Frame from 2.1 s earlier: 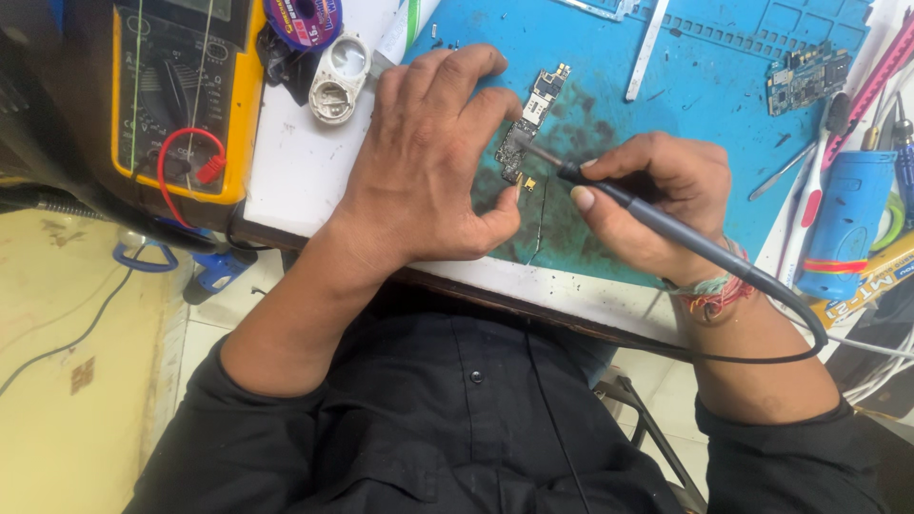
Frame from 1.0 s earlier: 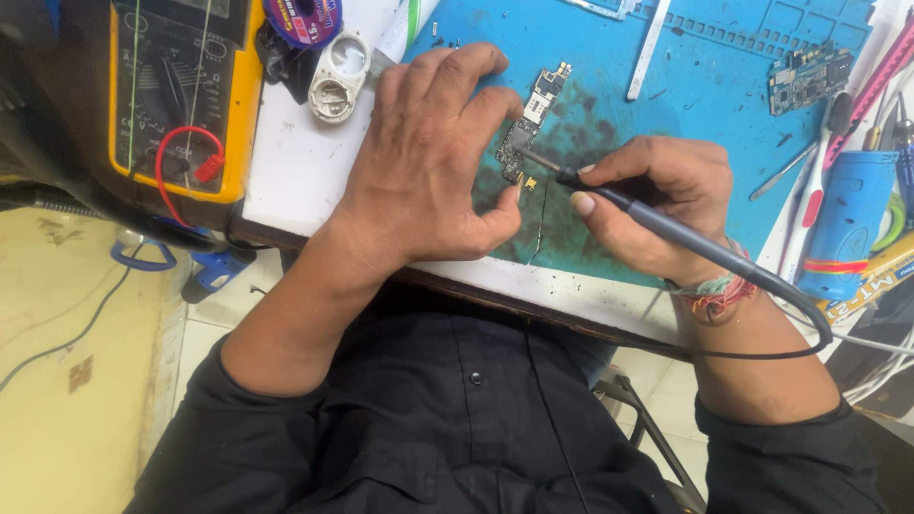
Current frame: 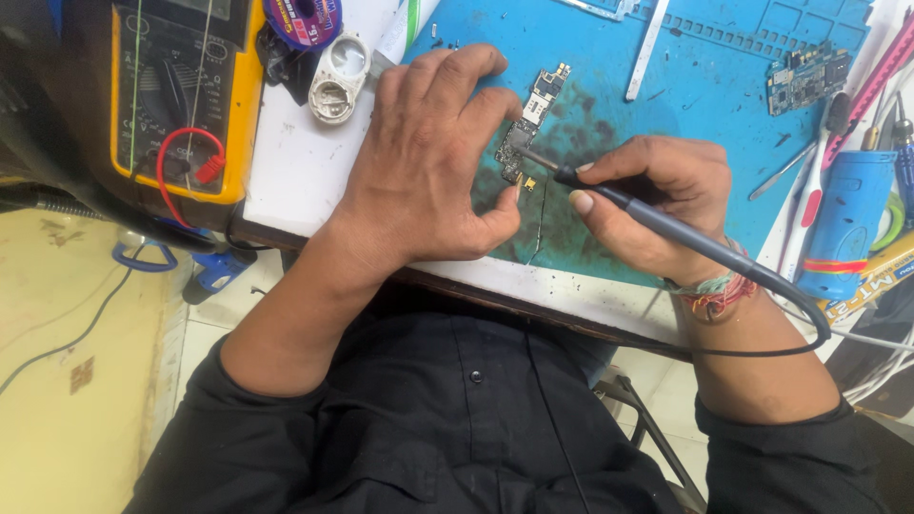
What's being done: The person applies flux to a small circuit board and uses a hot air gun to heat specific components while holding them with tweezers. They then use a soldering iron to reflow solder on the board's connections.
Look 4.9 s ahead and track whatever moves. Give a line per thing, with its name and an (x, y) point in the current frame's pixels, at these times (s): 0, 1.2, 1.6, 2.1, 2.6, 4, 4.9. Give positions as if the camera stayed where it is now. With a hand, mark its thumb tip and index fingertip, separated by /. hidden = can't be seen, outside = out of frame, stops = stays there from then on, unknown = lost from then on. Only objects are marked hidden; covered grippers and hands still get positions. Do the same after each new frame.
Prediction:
grey soldering iron: (651, 220) (677, 212) (658, 210) stops
narrow L-shaped circuit board: (528, 121) (536, 143) (528, 142) (537, 127) stops
left hand: (504, 188)/(505, 108) (483, 165)/(497, 116) (491, 163)/(485, 121) (491, 158)/(481, 125) (482, 157)/(489, 132) stops
right hand: (582, 193)/(593, 177) (609, 176)/(629, 169) (589, 179)/(610, 168) (590, 180)/(611, 168) (588, 181)/(608, 166) (584, 175)/(604, 158) (583, 180)/(601, 163)

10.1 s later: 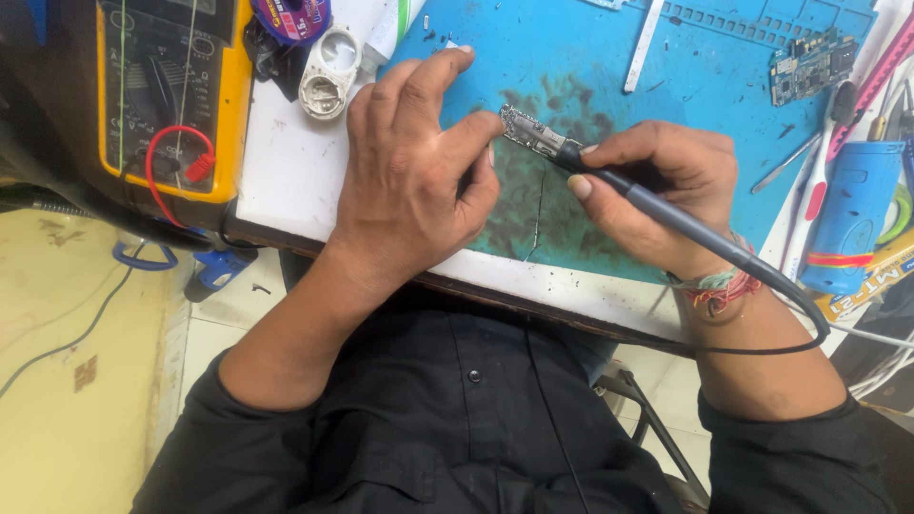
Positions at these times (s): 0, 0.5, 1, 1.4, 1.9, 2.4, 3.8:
grey soldering iron: (650, 204) (650, 205) (648, 200) (658, 203) (656, 201) (685, 201) (663, 210)
left hand: (477, 159)/(482, 133) (477, 157)/(482, 135) (477, 157)/(482, 135) (478, 159)/(484, 134) (476, 157)/(482, 135) (483, 164)/(481, 135) (510, 172)/(482, 126)
right hand: (581, 177)/(595, 158) (580, 180)/(595, 161) (580, 173)/(599, 155) (586, 173)/(606, 157) (588, 170)/(606, 154) (618, 145)/(622, 123) (585, 167)/(608, 161)

